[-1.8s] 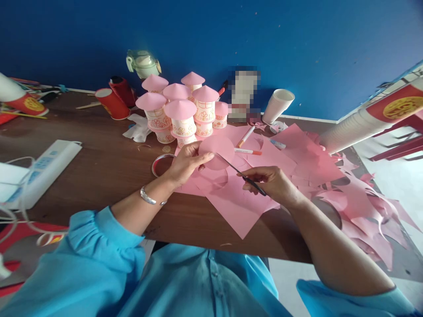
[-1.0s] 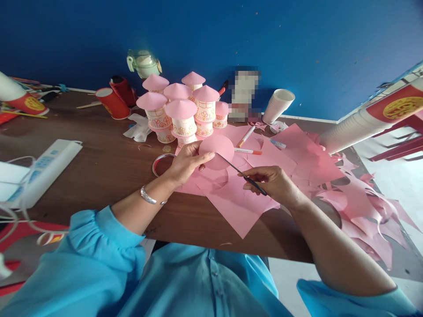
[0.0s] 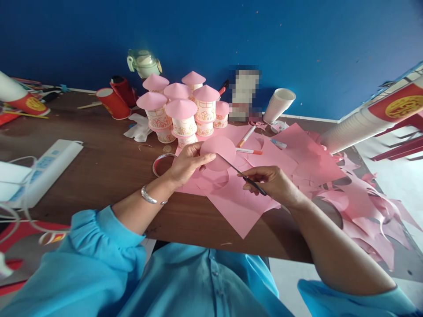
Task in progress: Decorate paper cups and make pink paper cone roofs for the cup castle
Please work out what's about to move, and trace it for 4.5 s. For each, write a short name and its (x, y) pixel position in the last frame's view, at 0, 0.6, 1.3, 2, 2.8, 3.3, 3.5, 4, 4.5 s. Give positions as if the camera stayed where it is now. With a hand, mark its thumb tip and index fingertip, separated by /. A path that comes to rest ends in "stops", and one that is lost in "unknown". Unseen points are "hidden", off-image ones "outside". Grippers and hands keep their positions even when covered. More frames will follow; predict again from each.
pink paper circle: (218, 152) (210, 142) (226, 163) (226, 190) (224, 185) stops
black-handled scissors: (243, 174) (250, 171) (295, 171) (302, 173) stops
white and blue glue stick: (279, 144) (279, 144) (279, 144) (279, 144) (280, 132) (281, 125) (250, 141) (223, 164) (223, 163)
left hand: (217, 155)/(214, 156) (211, 147)/(207, 148) (227, 167)/(224, 166) (222, 164)/(216, 167) (220, 174)/(227, 170) (221, 163)/(226, 157) (226, 165)/(224, 148) (228, 163)/(226, 160) (224, 159)/(223, 157)
right hand: (239, 186)/(236, 178) (243, 178)/(250, 172) (296, 165)/(290, 167) (240, 183)/(242, 187) (263, 136)/(256, 135) (277, 133)/(277, 129) (246, 155)/(245, 151) (225, 179)/(221, 173) (227, 175)/(225, 174)

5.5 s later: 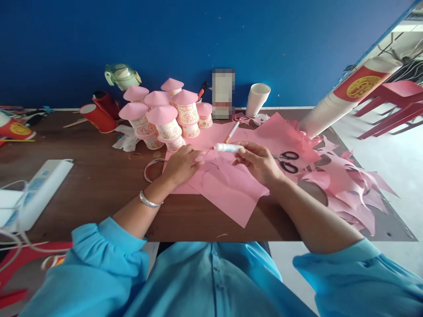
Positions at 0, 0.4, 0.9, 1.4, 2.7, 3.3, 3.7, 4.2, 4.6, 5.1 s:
white and blue glue stick: (229, 148) (215, 162) (216, 169) (215, 168) (227, 164) (216, 169) (214, 170) (220, 167) (223, 165) (213, 174)
left hand: (202, 161)/(204, 154) (216, 168)/(213, 162) (218, 170)/(215, 168) (217, 169)/(212, 168) (213, 183)/(210, 184) (211, 191)/(211, 189) stops
right hand: (240, 148)/(233, 147) (223, 160)/(229, 163) (226, 158)/(233, 169) (227, 155)/(236, 176) (228, 161)/(230, 160) (213, 173)/(218, 173) (210, 175)/(216, 175) (217, 170)/(222, 171) (221, 167)/(226, 169) (209, 177)/(215, 177)

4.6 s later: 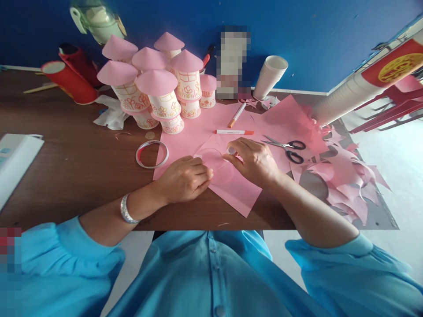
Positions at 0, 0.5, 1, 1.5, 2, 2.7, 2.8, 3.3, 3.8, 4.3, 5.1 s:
white and blue glue stick: (232, 151) (222, 161) (229, 153) (262, 128) (252, 138) (249, 133) (248, 139) (237, 136) (233, 138) (236, 140) (243, 135)
left hand: (212, 177)/(211, 178) (212, 177)/(212, 176) (213, 178)/(210, 177) (212, 179)/(210, 179) (198, 161)/(200, 152) (210, 152)/(209, 130) (227, 153)/(230, 124) (229, 142)/(230, 130) (232, 147)/(230, 136) (233, 147)/(233, 136) (190, 156)/(192, 155)
right hand: (225, 153)/(229, 155) (212, 163)/(218, 165) (222, 156)/(226, 157) (266, 121)/(264, 125) (258, 126)/(249, 137) (259, 128)/(245, 138) (256, 131)/(243, 144) (247, 143)/(239, 133) (246, 141)/(236, 140) (249, 141)/(238, 145) (248, 136)/(241, 134)

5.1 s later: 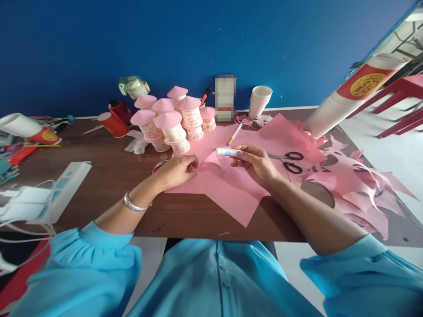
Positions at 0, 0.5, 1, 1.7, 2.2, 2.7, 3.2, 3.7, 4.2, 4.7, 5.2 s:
pink paper circle: (214, 178) (214, 178) (214, 178) (214, 178) (216, 173) (214, 165) (210, 169) (212, 170) stops
white and blue glue stick: (229, 152) (226, 152) (225, 156) (258, 139) stops
left hand: (195, 171)/(196, 170) (213, 150)/(208, 147) (216, 157)/(211, 153) (213, 177)/(212, 169) (212, 183)/(210, 174) (212, 162)/(206, 159) (211, 165)/(207, 168) (214, 167)/(210, 170) stops
right hand: (237, 152)/(234, 150) (235, 153)/(233, 151) (230, 156)/(228, 155) (263, 139)/(260, 137) (225, 176)/(227, 167) (225, 165)/(232, 169) (219, 169)/(230, 172) (217, 168)/(229, 175) (219, 167)/(231, 172) stops

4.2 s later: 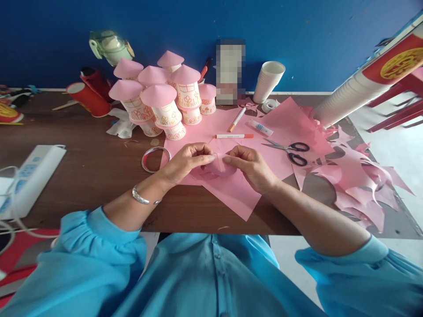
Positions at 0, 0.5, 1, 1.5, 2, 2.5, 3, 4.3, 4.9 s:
pink paper circle: (219, 161) (221, 159) (220, 159) (216, 163) (216, 163) (216, 168) (217, 172) stops
left hand: (217, 158)/(210, 162) (218, 159)/(211, 162) (218, 159)/(211, 163) (221, 161)/(215, 164) (220, 158)/(211, 162) (220, 163)/(214, 166) (221, 168)/(215, 171) (226, 168)/(216, 170) (225, 165)/(214, 168)
right hand: (221, 157)/(233, 163) (223, 156)/(238, 163) (223, 157)/(236, 163) (215, 163)/(233, 168) (221, 155)/(220, 155) (214, 166)/(219, 167) (211, 176)/(222, 177) (214, 169)/(228, 174) (215, 170)/(231, 174)

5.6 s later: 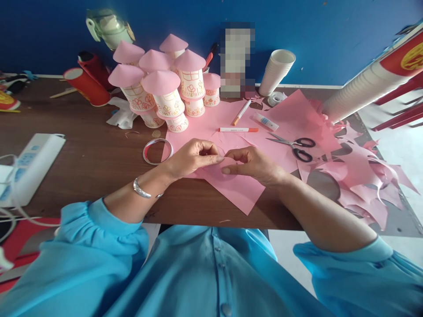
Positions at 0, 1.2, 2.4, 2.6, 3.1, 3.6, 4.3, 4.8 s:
pink paper circle: (221, 166) (221, 166) (220, 159) (220, 160) (218, 163) (219, 161) (221, 156) (223, 151)
left hand: (227, 160)/(217, 165) (228, 157)/(218, 165) (218, 152)/(211, 155) (219, 154)/(212, 156) (220, 158)/(213, 160) (220, 154)/(211, 157) (220, 155)/(217, 156) (213, 149)/(214, 148)

